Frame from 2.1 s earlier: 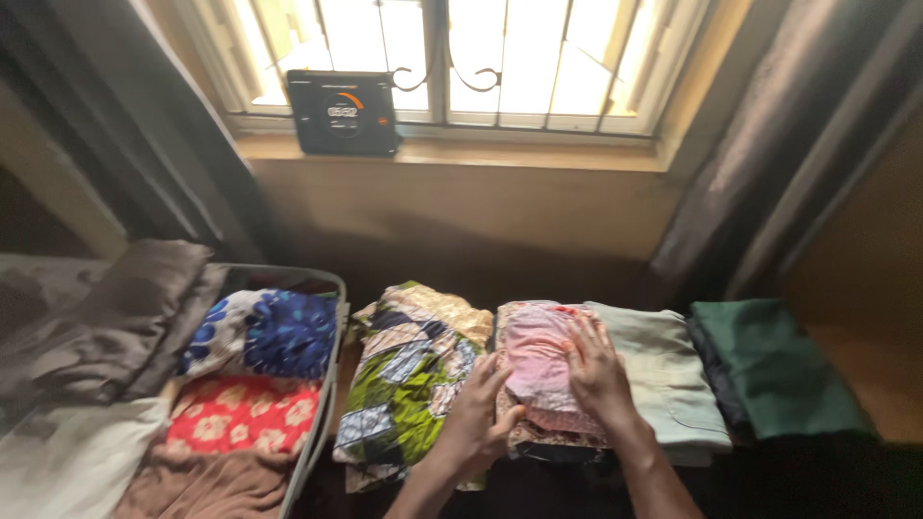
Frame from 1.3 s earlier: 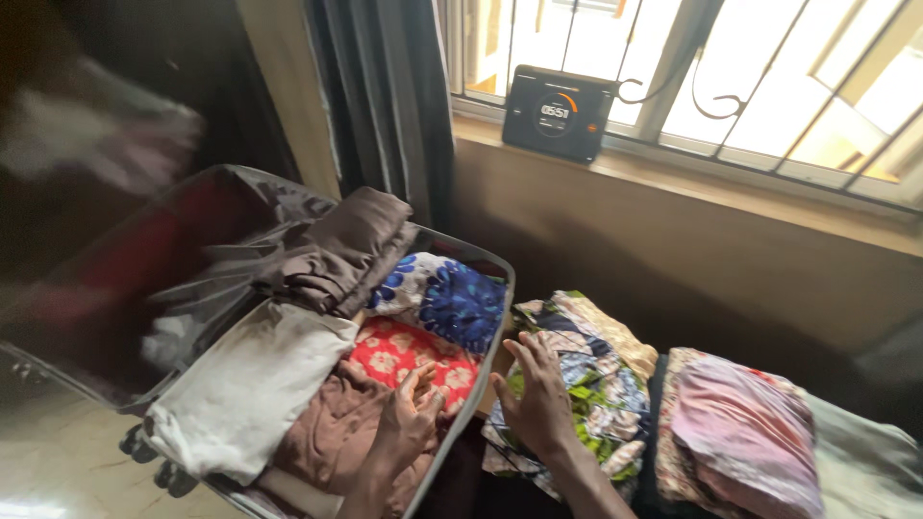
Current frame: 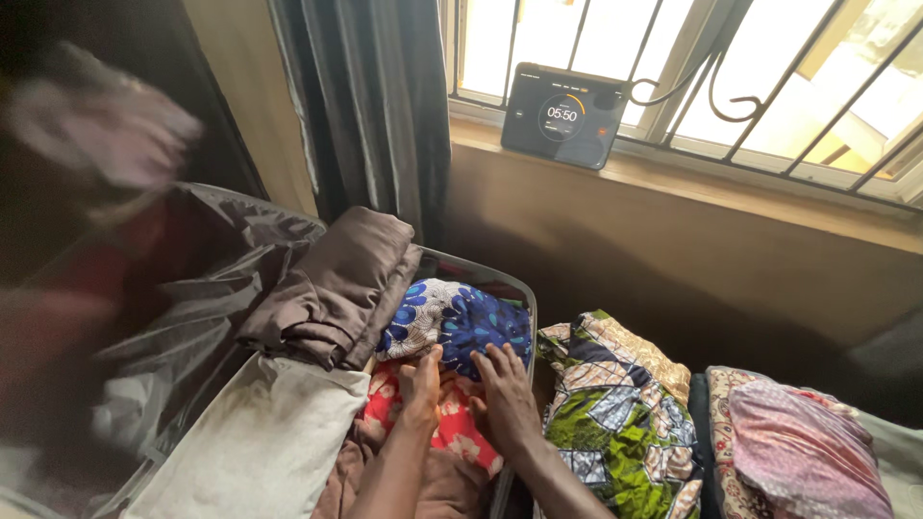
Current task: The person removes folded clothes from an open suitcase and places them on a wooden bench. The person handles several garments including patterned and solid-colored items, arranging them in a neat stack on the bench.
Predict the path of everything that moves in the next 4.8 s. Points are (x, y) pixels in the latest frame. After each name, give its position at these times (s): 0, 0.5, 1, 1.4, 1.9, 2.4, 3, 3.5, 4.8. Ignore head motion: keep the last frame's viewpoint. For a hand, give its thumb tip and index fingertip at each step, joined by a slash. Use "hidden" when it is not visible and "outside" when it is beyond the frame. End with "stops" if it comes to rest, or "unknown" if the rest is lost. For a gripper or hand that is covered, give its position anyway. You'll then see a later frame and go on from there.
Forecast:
blue and white patterned garment: (456, 326) (452, 324) (455, 326) (462, 347) (528, 401) (626, 422) (632, 410) (638, 412) (628, 413)
left hand: (436, 349)/(445, 356) (434, 350)/(434, 359) (440, 317)/(474, 327) (445, 351)/(457, 349) (493, 379)/(515, 388) (629, 402)/(632, 399) (646, 400)/(629, 369) (647, 411)/(621, 366) (635, 433)/(605, 382)
right hand: (477, 401)/(478, 350) (494, 363)/(478, 337) (486, 368)/(477, 339) (479, 387)/(480, 369) (601, 385)/(599, 364) (700, 428)/(699, 390) (688, 416)/(704, 389) (692, 397)/(745, 364) (615, 381)/(610, 352)

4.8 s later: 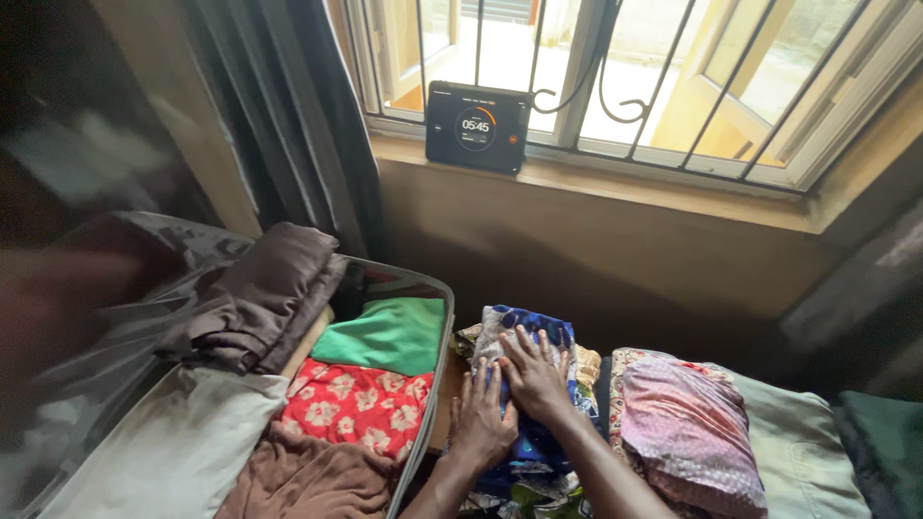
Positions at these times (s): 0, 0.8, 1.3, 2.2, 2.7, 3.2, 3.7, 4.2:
mint green garment: (385, 337) (385, 337) (385, 337) (383, 330) (376, 325) (367, 332) (360, 349) (425, 400)
left hand: (512, 405)/(490, 362) (393, 399)/(383, 371) (347, 360)/(353, 339) (335, 340)/(339, 340) (334, 340)/(331, 334) (338, 327)/(378, 332) (329, 349)/(350, 339) (369, 380)/(403, 375)
right hand: (502, 361)/(502, 336) (433, 380)/(442, 357) (374, 355)/(383, 337) (381, 381)/(378, 326) (382, 352)/(375, 328) (375, 346)/(363, 329) (351, 361)/(360, 333) (442, 370)/(445, 372)

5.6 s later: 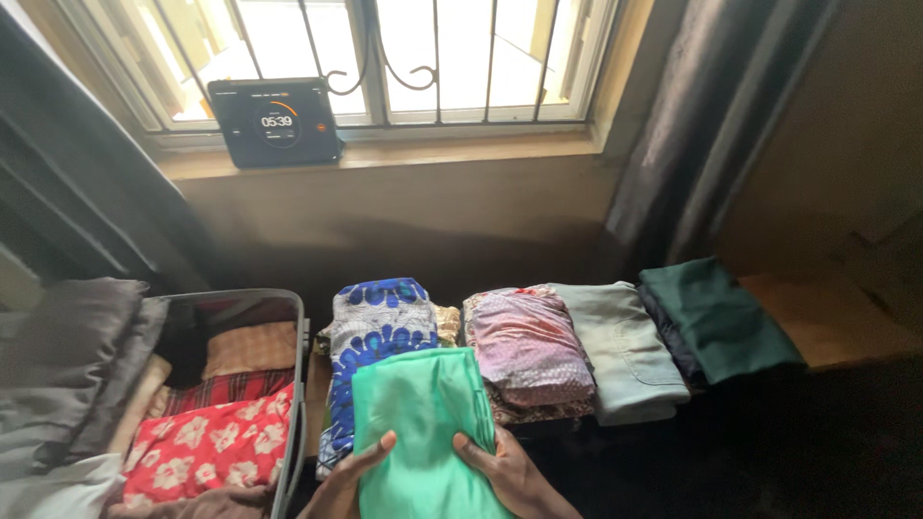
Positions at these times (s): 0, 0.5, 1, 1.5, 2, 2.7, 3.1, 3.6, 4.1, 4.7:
mint green garment: (425, 437) (440, 444) (489, 436) (527, 334) (523, 335) (515, 339) (519, 344) (515, 340) (512, 327) (512, 327)
left hand: (387, 443)/(410, 429) (409, 477)/(424, 448) (474, 442)/(473, 420) (500, 322)/(500, 316) (497, 324)/(485, 317) (528, 318)/(524, 288) (530, 319)/(522, 290) (528, 322)/(522, 292) (501, 366)/(475, 338) (286, 492)/(302, 473)
right hand: (457, 440)/(442, 429) (476, 450)/(464, 440) (532, 443)/(515, 431) (563, 312)/(551, 306) (555, 316)/(568, 303) (533, 316)/(529, 290) (536, 319)/(531, 293) (535, 318)/(530, 291) (544, 317)/(548, 289) (404, 462)/(402, 448)

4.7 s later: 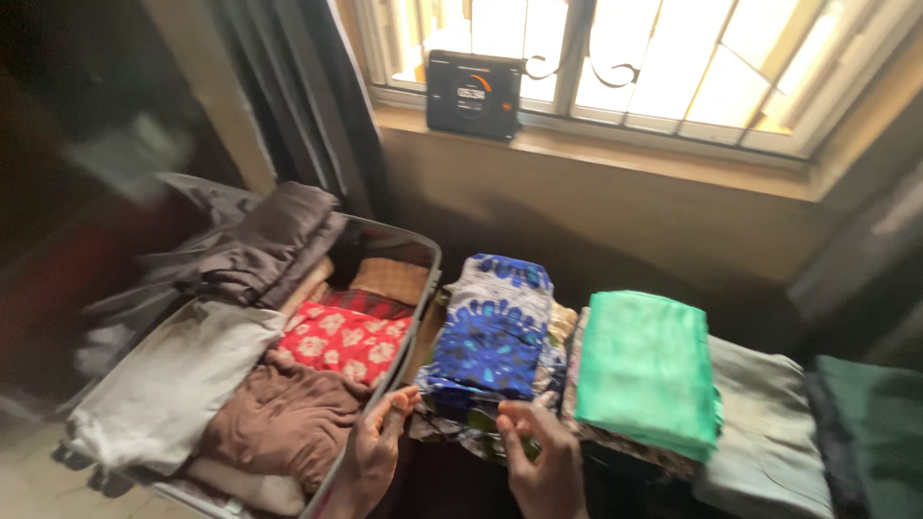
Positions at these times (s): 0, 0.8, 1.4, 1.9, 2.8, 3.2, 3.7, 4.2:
peach checked cloth: (389, 278) (389, 278) (395, 280) (404, 290) (397, 272) (327, 370) (317, 376) (328, 379)
left hand: (403, 397)/(416, 391) (337, 360)/(344, 355) (356, 298)/(353, 285) (367, 306)/(361, 288) (298, 292)/(334, 293) (258, 336)/(304, 326) stops
right hand: (504, 421)/(505, 408) (386, 393)/(391, 382) (382, 271)/(393, 259) (390, 280)/(402, 264) (354, 258)/(362, 249) (272, 344)/(310, 322) (294, 340)/(327, 315) (362, 284)/(377, 275)

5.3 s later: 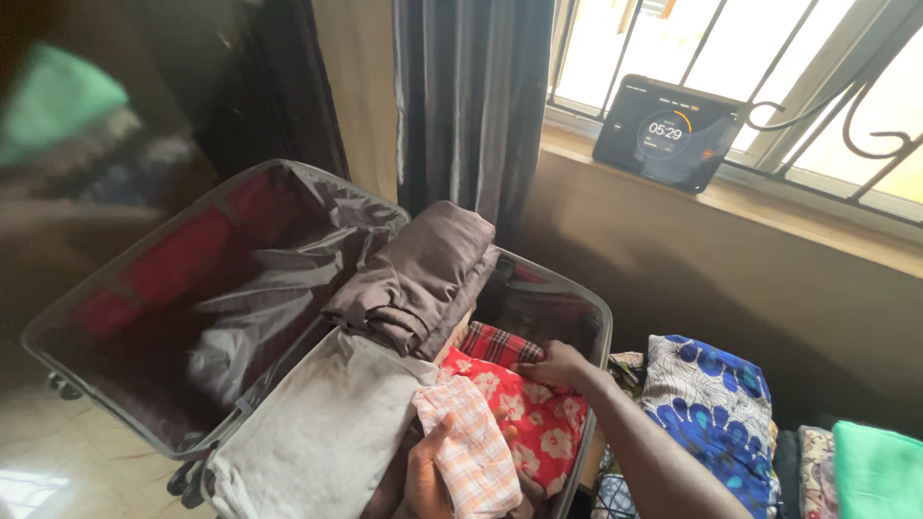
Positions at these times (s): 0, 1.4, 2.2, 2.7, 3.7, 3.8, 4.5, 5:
red plaid cloth: (502, 347) (471, 468) (463, 439) (465, 430) outside outside outside outside
left hand: (445, 419)/(481, 402) (409, 415)/(483, 402) (430, 425)/(450, 401) (441, 390)/(473, 371) outside outside outside outside
right hand: (514, 370)/(528, 363) (474, 431)/(503, 416) (428, 462)/(439, 401) (430, 473)/(443, 408) outside outside outside outside

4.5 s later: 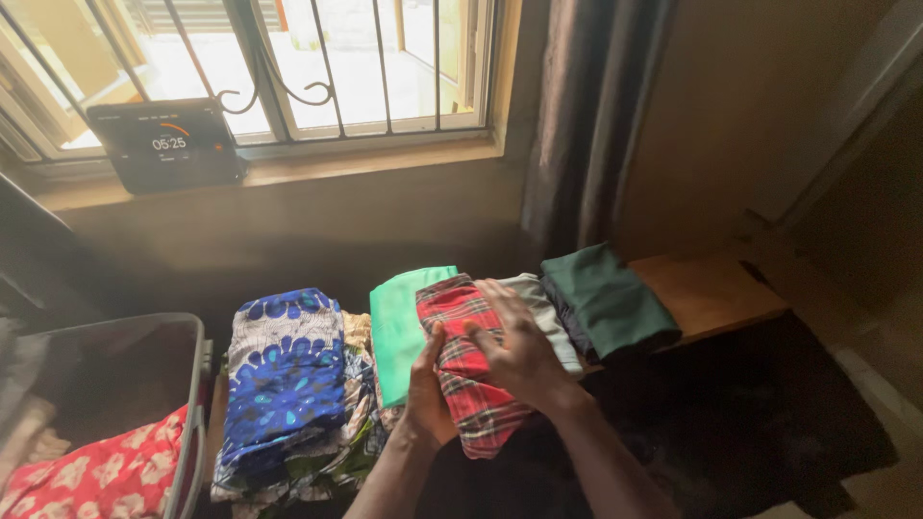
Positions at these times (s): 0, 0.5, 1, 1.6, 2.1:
red plaid cloth: (472, 363) (543, 344) (568, 355) (562, 334) (522, 307)
left hand: (439, 326)/(480, 318) (513, 301)/(555, 308) (584, 360)/(558, 332) (577, 363)/(522, 322) (556, 371)/(510, 334)
right hand: (467, 323)/(485, 281) (558, 323)/(547, 325) (587, 340)/(591, 320) (581, 324)/(581, 308) (530, 294)/(535, 283)

